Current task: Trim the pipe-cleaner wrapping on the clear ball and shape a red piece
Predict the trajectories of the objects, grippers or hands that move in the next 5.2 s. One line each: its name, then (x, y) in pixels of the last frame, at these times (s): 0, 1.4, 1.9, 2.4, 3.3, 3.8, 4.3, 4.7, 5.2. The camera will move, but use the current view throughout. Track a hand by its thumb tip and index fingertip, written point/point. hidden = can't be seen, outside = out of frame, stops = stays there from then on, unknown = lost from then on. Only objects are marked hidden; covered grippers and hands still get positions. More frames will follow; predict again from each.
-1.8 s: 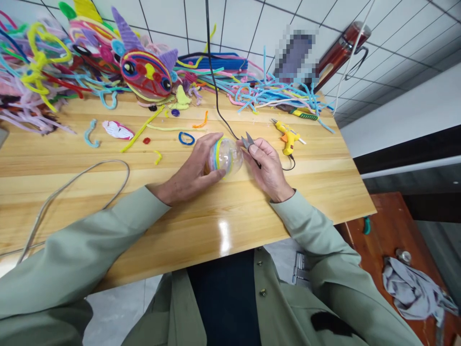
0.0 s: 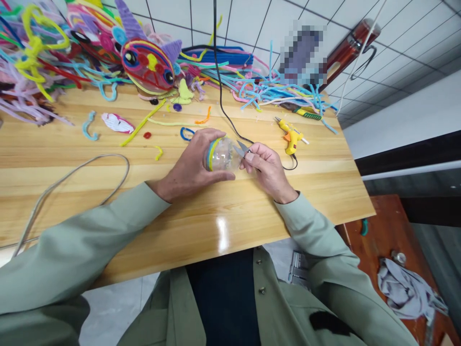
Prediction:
small thread snips: (247, 154) (236, 164) stops
right hand: (244, 152)/(247, 160) (234, 167)/(241, 175) (234, 167)/(242, 175) (233, 167)/(242, 175) (233, 165)/(243, 172) stops

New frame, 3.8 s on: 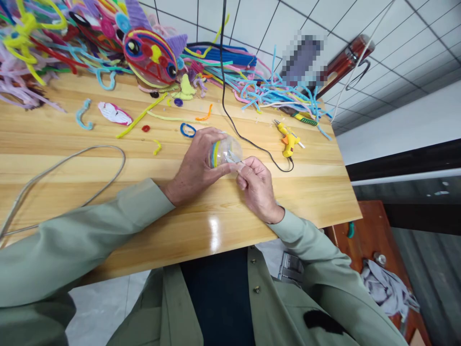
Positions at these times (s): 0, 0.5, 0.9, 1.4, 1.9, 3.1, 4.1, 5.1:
left hand: (237, 169)/(231, 139) (236, 173)/(226, 136) (236, 173)/(232, 138) (236, 176)/(231, 138) (233, 178)/(227, 133) (234, 170)/(233, 139) (235, 172)/(230, 137) (236, 178)/(231, 141)

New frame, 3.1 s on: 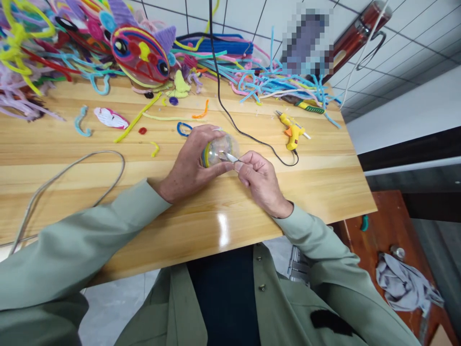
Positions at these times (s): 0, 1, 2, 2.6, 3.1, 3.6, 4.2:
small thread snips: hidden hidden hidden (295, 135) (245, 159) (248, 151) (244, 154)
left hand: (232, 169)/(229, 136) (233, 171)/(226, 134) (235, 176)/(227, 138) (226, 167)/(209, 121) (207, 130)/(207, 138) stops
right hand: (232, 162)/(240, 170) (231, 161)/(241, 169) (234, 156)/(241, 166) (281, 137)/(282, 147) (241, 161)/(242, 157) (239, 157)/(236, 154) (244, 158)/(241, 160)

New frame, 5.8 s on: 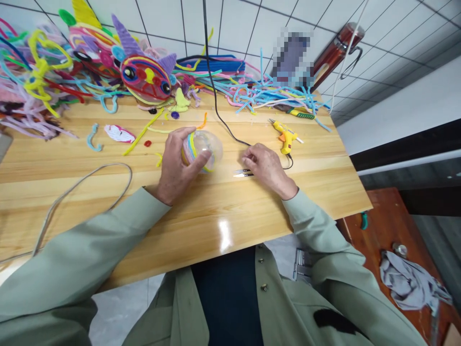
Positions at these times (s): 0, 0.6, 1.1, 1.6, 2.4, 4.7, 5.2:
clear ball wrapped with pipe cleaners: (202, 151) (209, 157) (210, 157) (207, 154) (190, 134) hidden (122, 72)
dark blue pipe-cleaner ring: (182, 138) (182, 138) (182, 138) (182, 138) (182, 138) (182, 138) (218, 129)
left hand: (209, 153)/(198, 133) (216, 164)/(206, 139) (218, 167)/(210, 137) (208, 154)/(202, 133) (182, 132)/(176, 112) unknown
right hand: (243, 159)/(242, 162) (258, 122)/(252, 118) (217, 154)/(225, 149) (239, 148)/(241, 152) (230, 165)/(229, 170) (219, 158)/(216, 153) (227, 130)/(224, 132)

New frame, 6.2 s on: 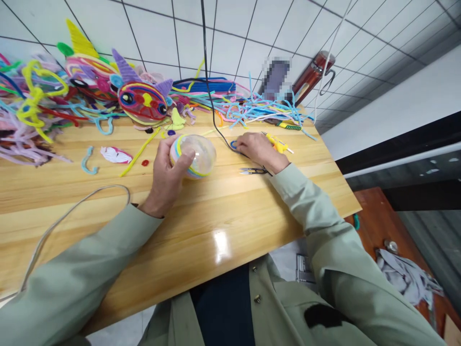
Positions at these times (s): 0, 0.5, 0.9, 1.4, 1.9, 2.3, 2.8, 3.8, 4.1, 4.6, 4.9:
clear ball wrapped with pipe cleaners: (191, 156) (204, 166) (207, 170) (202, 177) (206, 174) (207, 173) (206, 174) (208, 171) stops
small thread snips: (254, 171) (254, 171) (254, 171) (254, 171) (254, 171) (254, 171) (250, 169) (219, 178) stops
dark blue pipe-cleaner ring: (235, 145) (242, 133) (224, 161) (228, 159) stops
right hand: (243, 141)/(240, 143) (246, 134)/(242, 136) (225, 166)/(221, 157) (211, 198)/(211, 162) (209, 190)/(209, 155) (230, 182)/(222, 163) (251, 169)/(249, 172) (219, 181)/(223, 187) stops

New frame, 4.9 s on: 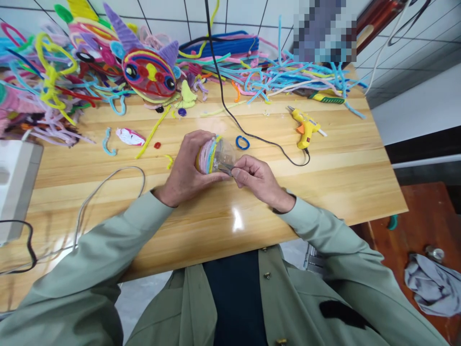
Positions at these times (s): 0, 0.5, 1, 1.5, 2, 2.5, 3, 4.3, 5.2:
left hand: (229, 180)/(216, 137) (229, 175)/(219, 140) (228, 175)/(218, 140) (230, 180)/(216, 139) (231, 180)/(221, 139) (231, 183)/(220, 140) (233, 185)/(217, 130) (229, 180)/(216, 147) (232, 180)/(219, 149)

